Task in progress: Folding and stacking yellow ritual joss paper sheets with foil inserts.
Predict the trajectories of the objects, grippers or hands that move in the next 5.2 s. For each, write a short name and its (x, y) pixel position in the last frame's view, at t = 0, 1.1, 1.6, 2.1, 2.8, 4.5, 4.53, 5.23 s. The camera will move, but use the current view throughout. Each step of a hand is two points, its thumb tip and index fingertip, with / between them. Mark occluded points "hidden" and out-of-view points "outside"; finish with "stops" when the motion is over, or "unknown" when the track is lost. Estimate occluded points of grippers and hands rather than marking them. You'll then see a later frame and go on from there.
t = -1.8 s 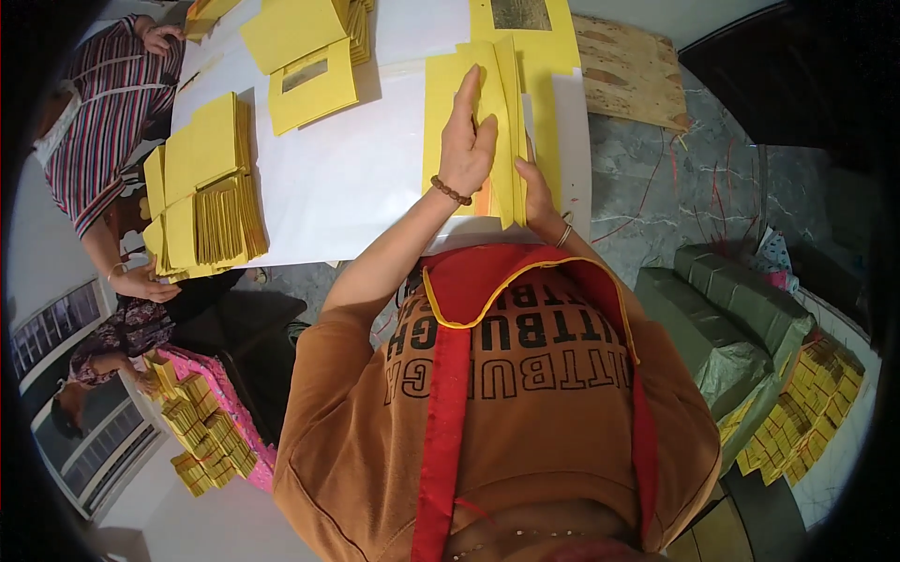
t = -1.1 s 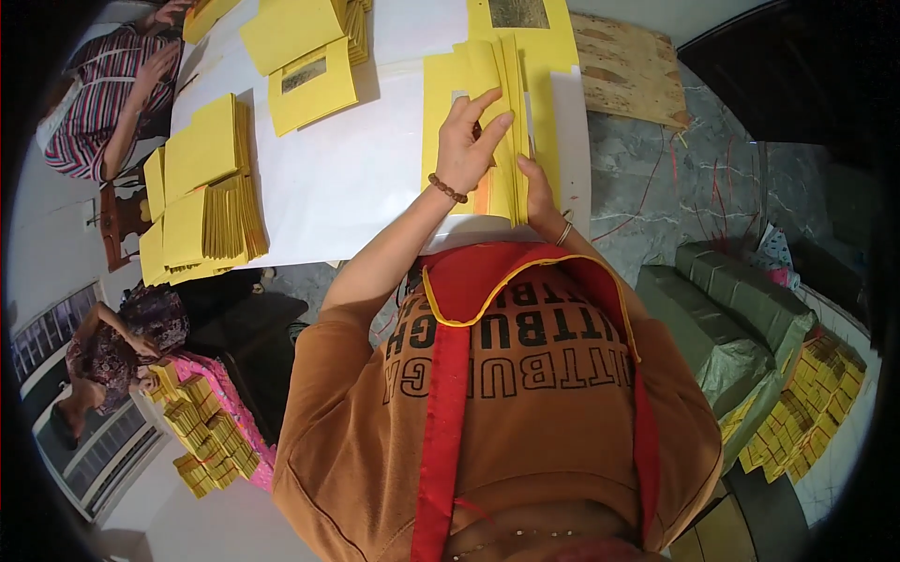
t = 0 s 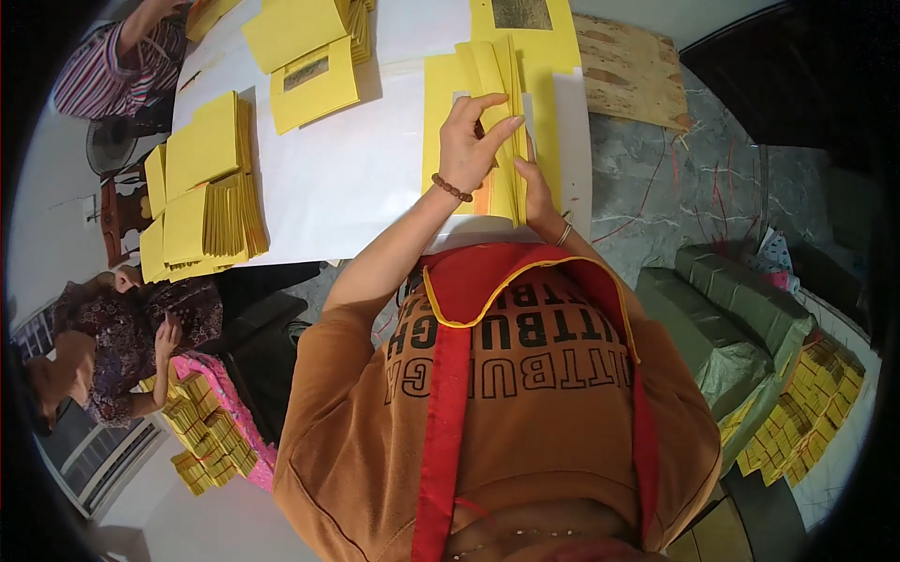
yellow joss paper bundle with foil: (495, 117) (448, 133) (485, 133) (496, 117) (508, 137) (493, 125) stops
stack of unfolded yellow joss paper: (532, 138) (504, 143) (487, 149) stops
left hand: (518, 122)/(502, 102) (424, 106)/(428, 104) (439, 107)/(433, 81) (450, 114)/(417, 71) (456, 151)/(485, 136) (503, 182)/(512, 140) (502, 182)/(512, 141) (489, 164)/(509, 129)
right hand: (514, 158)/(503, 126) (518, 119)/(503, 103) (505, 128)/(497, 115) (541, 118)/(525, 110) (584, 128)/(578, 104) (538, 147)/(551, 122) (535, 148)/(551, 120) (547, 154)/(550, 136)

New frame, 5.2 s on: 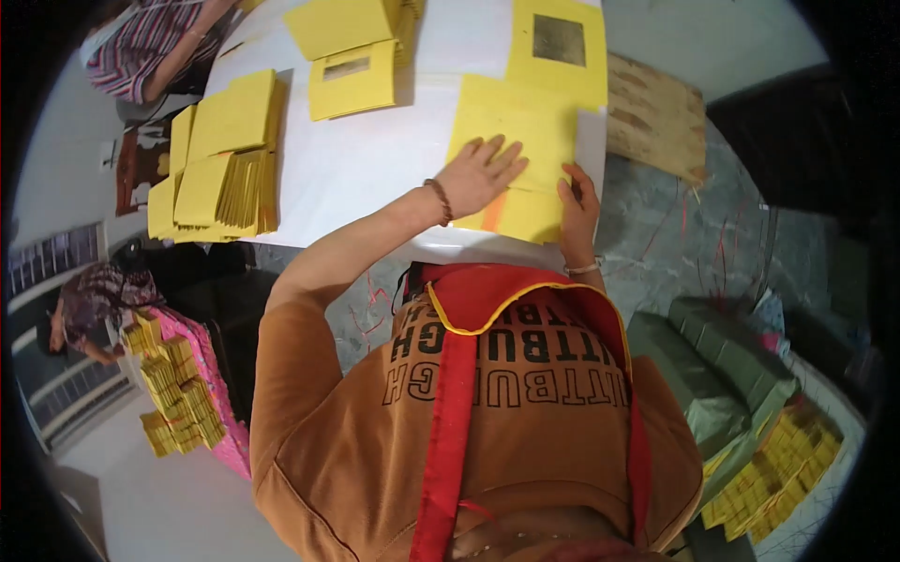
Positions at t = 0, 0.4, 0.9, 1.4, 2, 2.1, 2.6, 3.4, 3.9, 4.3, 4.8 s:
yellow joss paper bundle with foil: (515, 150) (515, 147) (384, 173) (344, 136) (372, 30) (374, 32) (374, 39) (379, 37) (385, 28) (383, 23) (377, 24)
stack of folded yellow joss paper: (352, 77) (352, 77) (352, 77) (364, 43) (378, 56) (381, 58) (379, 63) (381, 61) (385, 53) (383, 48) (380, 44)
left hand: (502, 185)/(526, 155) (508, 170)/(521, 144) (347, 193)/(359, 175) (306, 163)/(315, 143) (353, 47)/(368, 24) (357, 52)/(372, 28) (336, 49)/(325, 49) (343, 51)/(337, 39) (348, 42)/(343, 29) (348, 36)/(343, 23) (385, 41)/(380, 21)
right hand: (559, 184)/(565, 168) (583, 166)/(583, 153) (416, 85)/(389, 52) (399, 35)/(414, 33) (414, 40)/(419, 37) (415, 37)/(419, 37) (408, 35)/(423, 31) (412, 41)/(409, 30) (394, 37)/(412, 22) (403, 34)/(418, 17) (396, 38)/(407, 14)

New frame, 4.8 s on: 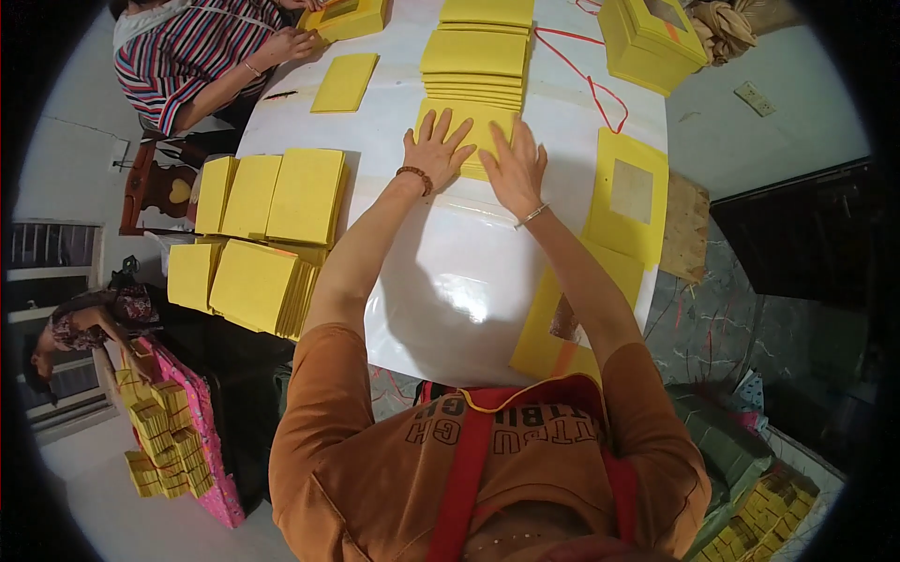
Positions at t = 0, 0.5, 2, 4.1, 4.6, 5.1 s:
stack of unfolded yellow joss paper: (571, 319) (571, 319) (590, 317) (628, 340) stops
right hand: (487, 154)/(502, 128) (541, 156)/(544, 132) (641, 309)/(628, 286) (612, 354)/(600, 346) (599, 360)/(599, 346) (599, 359)/(598, 345)

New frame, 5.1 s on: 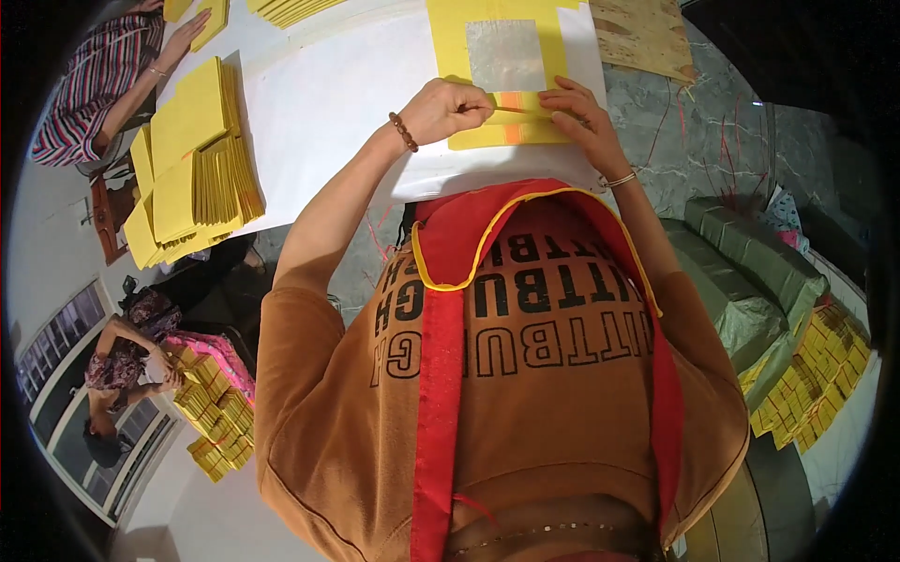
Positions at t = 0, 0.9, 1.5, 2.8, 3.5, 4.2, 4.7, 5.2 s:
yellow joss paper bundle with foil: (503, 65) (507, 85) (501, 76) (503, 71) (486, 85) outside outside outside
left hand: (484, 114)/(483, 113) (439, 122)/(468, 105) (455, 91)/(449, 106) (513, 121)/(516, 75) (494, 90)/(513, 64) outside (318, 12)/outside (321, 8)/outside
right hand: (552, 120)/(544, 104) (560, 126)/(548, 101) (552, 101)/(556, 76) (548, 100)/(551, 86) (589, 97)/(582, 85) (579, 110)/(571, 102) stops

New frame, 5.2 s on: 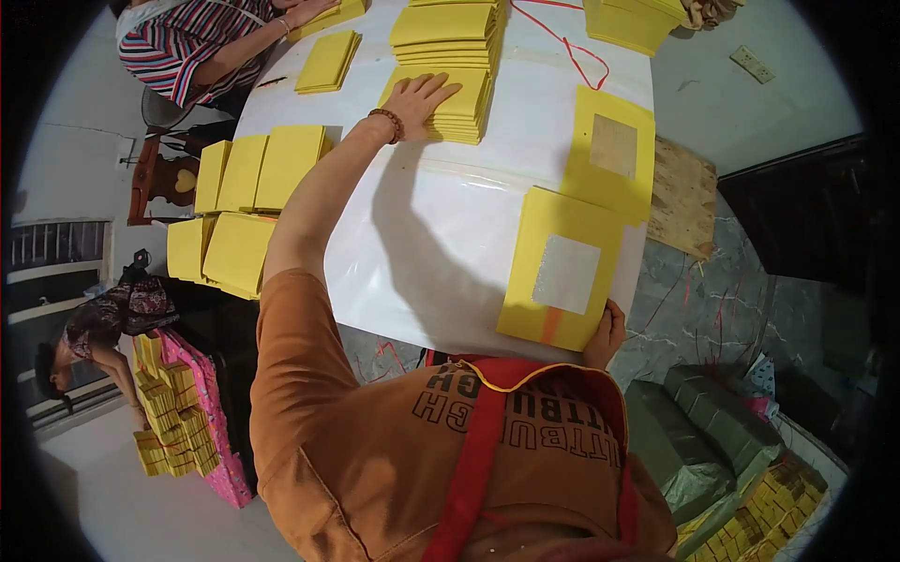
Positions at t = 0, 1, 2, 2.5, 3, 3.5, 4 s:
yellow joss paper bundle with foil: hidden hidden (574, 284) (570, 280) (571, 280) (570, 275) (561, 308)
left hand: (434, 131)/(459, 87) (521, 289)/(521, 255) (529, 317)/(528, 313) (528, 306)/(527, 304) (528, 304)/(527, 305) (515, 304)/(528, 284) (498, 314)/(517, 310)
right hand: (607, 312)/(602, 301) (612, 316)/(609, 306) (607, 314)/(593, 308) (611, 316)/(593, 309) (604, 319)/(593, 308) (587, 314)/(590, 299) (584, 336)/(578, 326)

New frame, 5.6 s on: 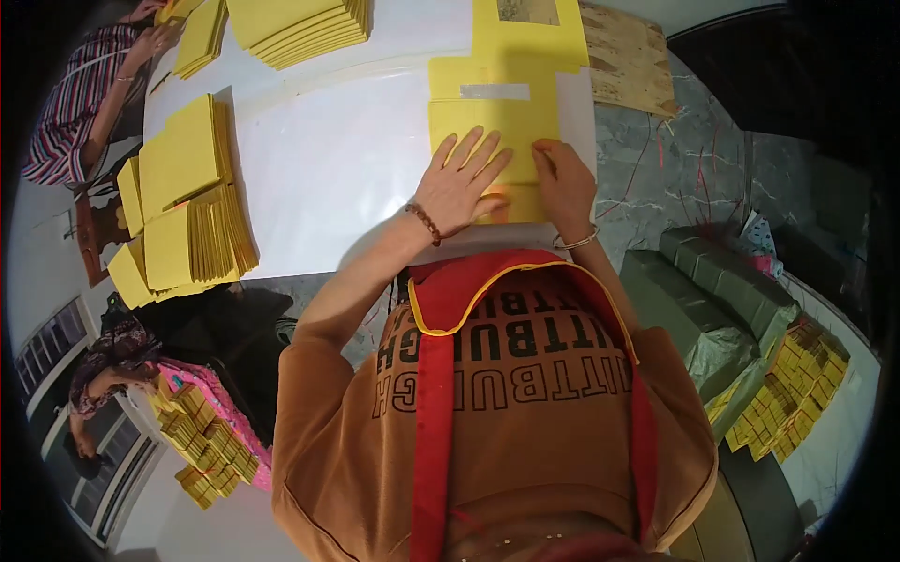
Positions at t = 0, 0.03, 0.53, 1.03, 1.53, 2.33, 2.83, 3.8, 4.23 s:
yellow joss paper bundle with foil: (492, 143) (492, 142) (495, 141) (485, 131) (351, 114) stops
left hand: (503, 196)/(509, 149) (502, 197)/(509, 151) (501, 190)/(514, 151) (469, 154)/(487, 126) (371, 138)/(367, 114) (486, 209)/(488, 185) (483, 199)/(475, 194) (479, 179)/(474, 179) (482, 198)/(482, 171)
right hand: (537, 155)/(541, 149) (536, 157)/(541, 149) (534, 168)/(539, 146) (573, 149)/(565, 132) (564, 154)/(562, 143) (525, 171)/(532, 146) (561, 166)/(541, 159) (560, 166)/(543, 151) (541, 170)/(537, 156)

